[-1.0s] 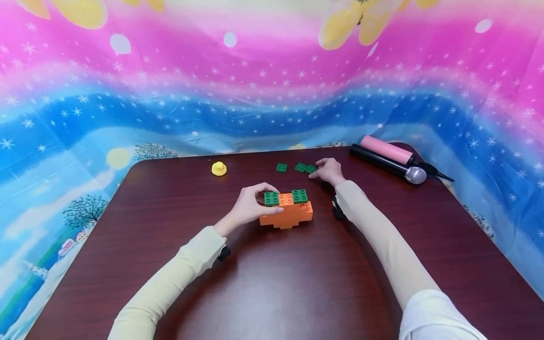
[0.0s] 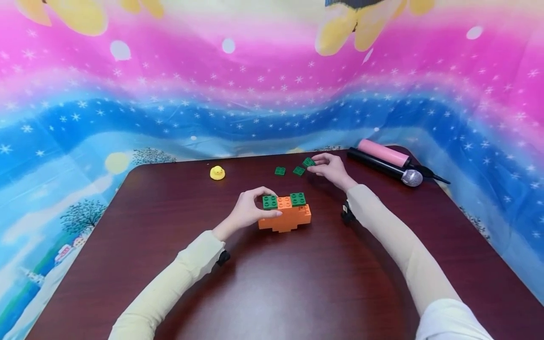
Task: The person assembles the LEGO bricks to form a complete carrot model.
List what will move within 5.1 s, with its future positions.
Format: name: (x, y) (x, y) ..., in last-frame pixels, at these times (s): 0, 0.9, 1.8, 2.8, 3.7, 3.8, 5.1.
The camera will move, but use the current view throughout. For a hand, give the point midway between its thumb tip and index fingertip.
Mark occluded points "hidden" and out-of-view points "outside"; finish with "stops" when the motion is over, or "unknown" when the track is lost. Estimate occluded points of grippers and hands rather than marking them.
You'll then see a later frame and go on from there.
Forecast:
small green square LEGO brick: (309, 162) (284, 196) stops
right hand: (306, 164) (280, 198) (279, 202) (282, 189) (299, 169) stops

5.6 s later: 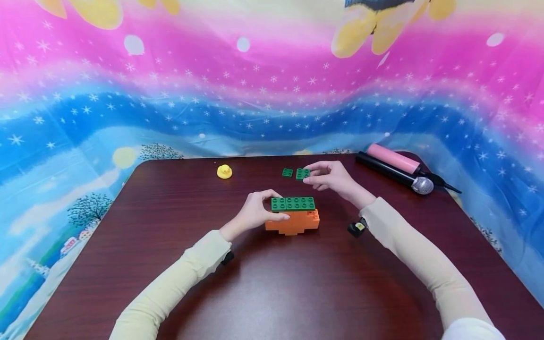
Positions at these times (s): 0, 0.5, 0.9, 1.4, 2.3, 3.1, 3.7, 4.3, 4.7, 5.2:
small green square LEGO brick: (303, 174) (302, 196) (301, 200) (301, 199) (300, 200) (302, 199) (307, 197) stops
left hand: (283, 209) (282, 209) (283, 210) (283, 209) (282, 209) (285, 207) (289, 204) (276, 178) (277, 175) (282, 172)
right hand: (300, 174) (299, 197) (298, 201) (297, 202) (295, 202) (300, 206) (301, 200) stops

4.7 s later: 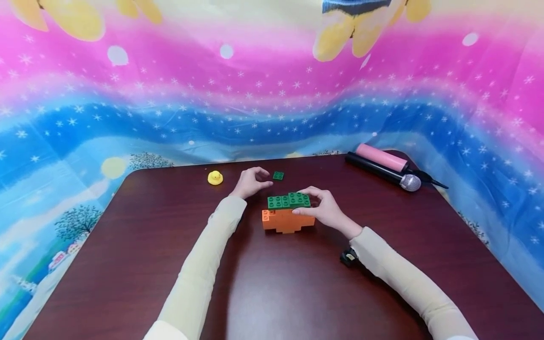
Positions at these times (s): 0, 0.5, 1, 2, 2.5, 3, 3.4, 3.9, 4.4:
small green square LEGO brick: (278, 176) (278, 176) (279, 175) (278, 174) (282, 190) (284, 198) stops
left hand: (267, 179) (272, 175) (274, 175) (272, 177) (275, 191) (276, 200) (280, 200) stops

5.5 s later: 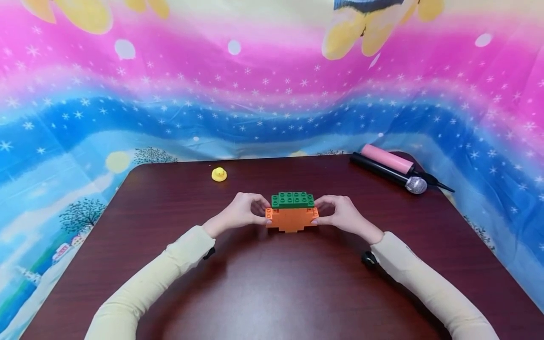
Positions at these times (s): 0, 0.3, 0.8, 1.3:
orange LEGO carrot model with green top: (292, 214) (293, 202) (294, 203) (292, 211)
small green square LEGO brick: (300, 197) (301, 179) (299, 180) (297, 189)
small green square LEGO brick: (286, 197) (287, 179) (287, 180) (285, 189)
left hand: (266, 215) (268, 202) (270, 202) (270, 208)
right hand: (307, 214) (309, 201) (309, 200) (307, 207)

